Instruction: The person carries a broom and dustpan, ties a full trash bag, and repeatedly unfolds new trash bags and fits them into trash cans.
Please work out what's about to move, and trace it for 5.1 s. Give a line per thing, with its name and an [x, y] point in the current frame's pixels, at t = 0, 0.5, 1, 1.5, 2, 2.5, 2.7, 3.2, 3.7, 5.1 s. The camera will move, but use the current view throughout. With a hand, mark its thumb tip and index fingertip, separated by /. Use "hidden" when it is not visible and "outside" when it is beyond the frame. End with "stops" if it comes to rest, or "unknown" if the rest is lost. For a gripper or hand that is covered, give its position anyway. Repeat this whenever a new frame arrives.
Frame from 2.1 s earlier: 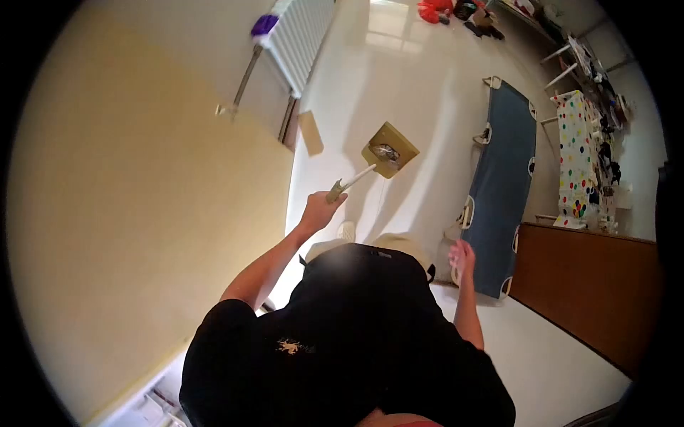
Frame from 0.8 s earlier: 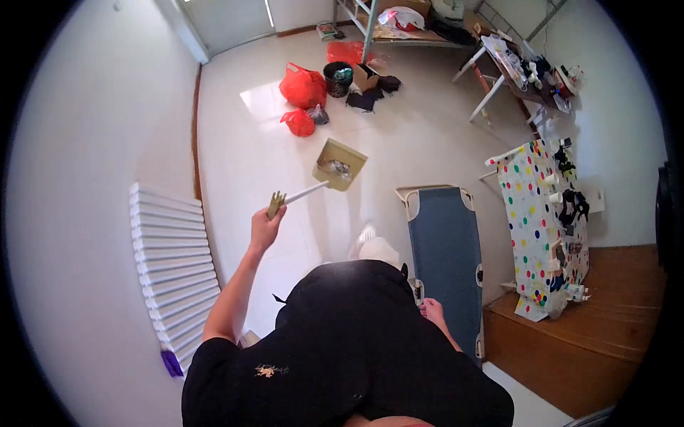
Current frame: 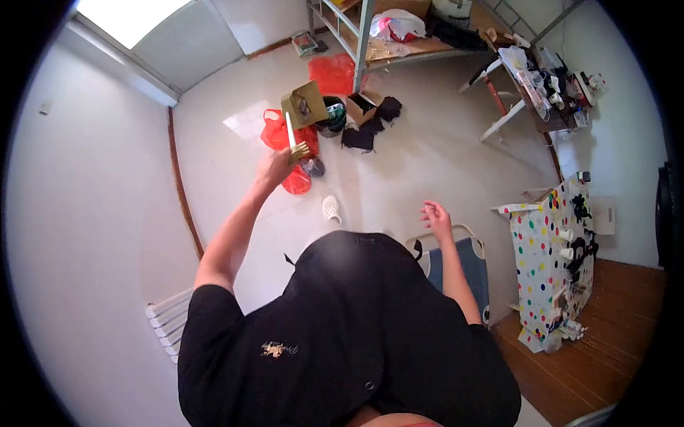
olive long-handled dustpan: [303, 107] [305, 72] [324, 71] [337, 66] [335, 78] [370, 216] [374, 320] outside outside outside
left hand: [297, 157]/[288, 158] [302, 129]/[299, 128] [321, 127]/[318, 126] [334, 122]/[329, 121] [296, 85]/[290, 87] [319, 203]/[316, 193] [340, 302]/[339, 288] outside/[371, 426] outside outside
right hand: [427, 205]/[424, 201] [416, 185]/[415, 183] [430, 172]/[428, 170] [444, 177]/[441, 177] [441, 204]/[440, 201] [370, 309]/[374, 305] [344, 362]/[348, 359] outside outside outside

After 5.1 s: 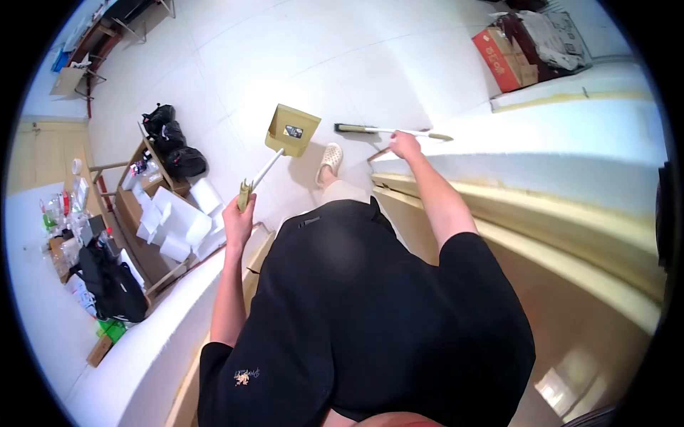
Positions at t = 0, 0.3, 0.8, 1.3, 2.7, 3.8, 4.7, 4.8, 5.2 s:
olive long-handled dustpan: [292, 131] [282, 68] [281, 17] outside outside [533, 29] [512, 17] [505, 8] hidden
broom with white handle: [379, 130] [381, 131] [377, 129] [389, 61] outside [488, 42] [503, 36] hidden hidden
left hand: [253, 195]/[249, 202] [236, 136]/[229, 142] [243, 48]/[237, 42] outside outside [525, 29]/[521, 29] [503, 23]/[503, 21] [500, 26]/[498, 22] outside/[463, 3]
right hand: [392, 145]/[393, 138] [422, 131]/[422, 131] [419, 112]/[415, 113] [429, 34]/[423, 30] outside [557, 24]/[560, 27] outside outside outside

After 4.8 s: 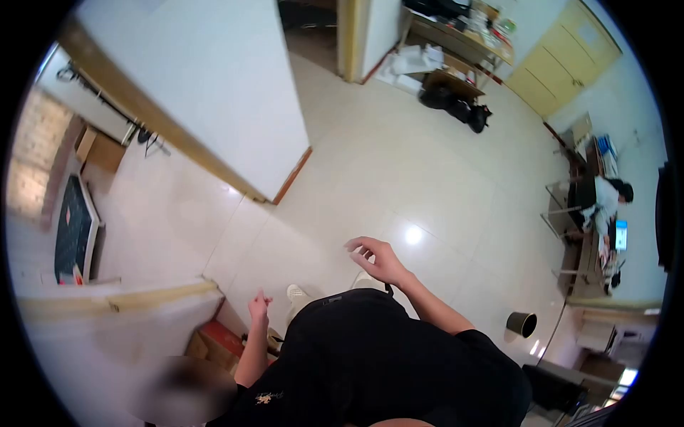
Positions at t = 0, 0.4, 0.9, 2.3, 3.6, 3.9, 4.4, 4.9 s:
left hand: [262, 290]/[266, 297] [330, 188]/[331, 183] [339, 75]/[341, 76] outside outside outside outside [194, 5]/[195, 6]
right hand: [354, 255]/[349, 246] [404, 185]/[401, 178] [396, 75]/[394, 74] outside outside outside outside outside

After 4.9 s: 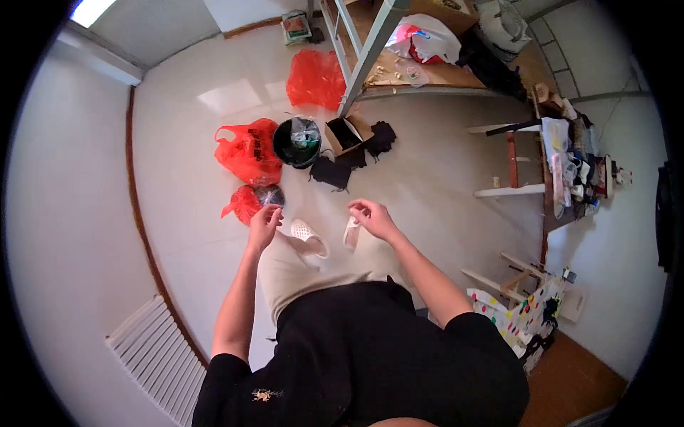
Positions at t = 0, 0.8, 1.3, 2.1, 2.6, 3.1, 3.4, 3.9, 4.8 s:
filled black trash bag: [297, 140] [299, 141] [301, 157] [299, 159] [297, 157] [285, 190] [283, 293] [289, 420] outside
black trash can with gold rim: [297, 144] [296, 144] [302, 160] [301, 162] [301, 162] [301, 162] [301, 162] [301, 162] hidden
left hand: [279, 211]/[281, 208] [279, 149]/[272, 149] [298, 176]/[297, 182] [268, 158]/[272, 160] [270, 153]/[275, 153] [271, 213]/[268, 201] [272, 319]/[261, 312] outside outside
right hand: [353, 212]/[351, 208] [373, 90]/[373, 89] [334, 145]/[332, 144] [328, 153]/[327, 156] [321, 141]/[314, 140] [290, 204]/[279, 196] [280, 318]/[281, 312] [281, 425]/[279, 422] outside

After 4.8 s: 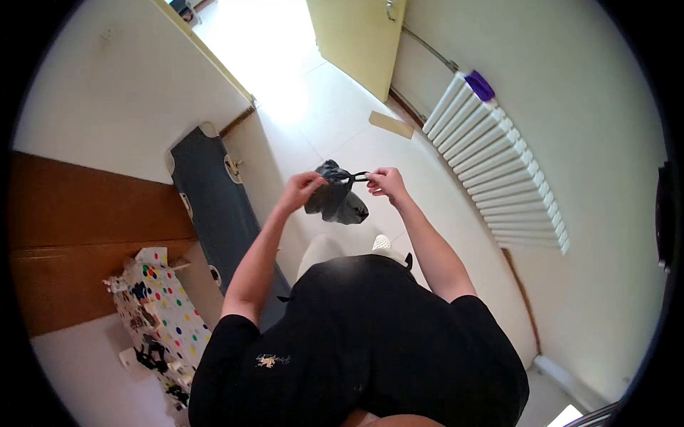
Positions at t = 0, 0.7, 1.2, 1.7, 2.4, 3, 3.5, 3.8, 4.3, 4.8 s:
filled black trash bag: [337, 195] [264, 40] [244, 3] outside outside outside outside outside [199, 12] [187, 29]
left hand: [321, 179]/[323, 184] [249, 36]/[251, 41] outside/[233, 2] outside outside outside outside outside [200, 10]/[200, 11] [200, 16]/[201, 17]
right hand: [367, 175]/[368, 179] [292, 21]/[293, 24] outside outside outside outside outside outside outside outside

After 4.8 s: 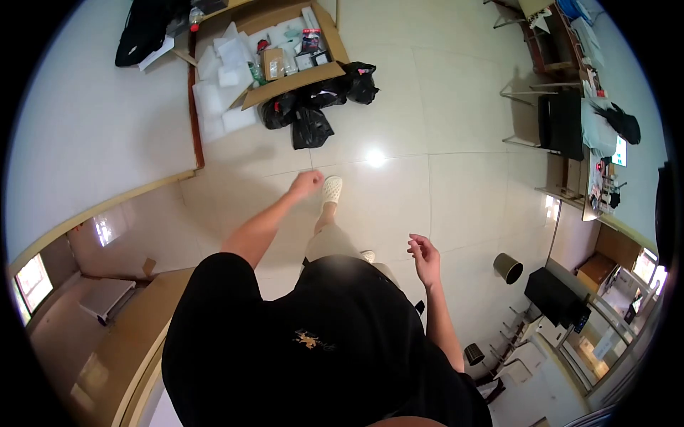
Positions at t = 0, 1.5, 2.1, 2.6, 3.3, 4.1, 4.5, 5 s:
left hand: [322, 181]/[322, 179] [587, 264]/[586, 262] [598, 257]/[597, 255] [614, 255]/[613, 254] [619, 245]/[618, 244] [626, 234]/[625, 233] [627, 220]/[626, 218] [632, 230]/[632, 229]
right hand: [413, 242]/[411, 236] [557, 309]/[556, 306] [594, 291]/[594, 289] [601, 282]/[600, 281] [619, 273]/[618, 272] [619, 261]/[618, 260] [624, 258]/[623, 257] [630, 242]/[629, 240]

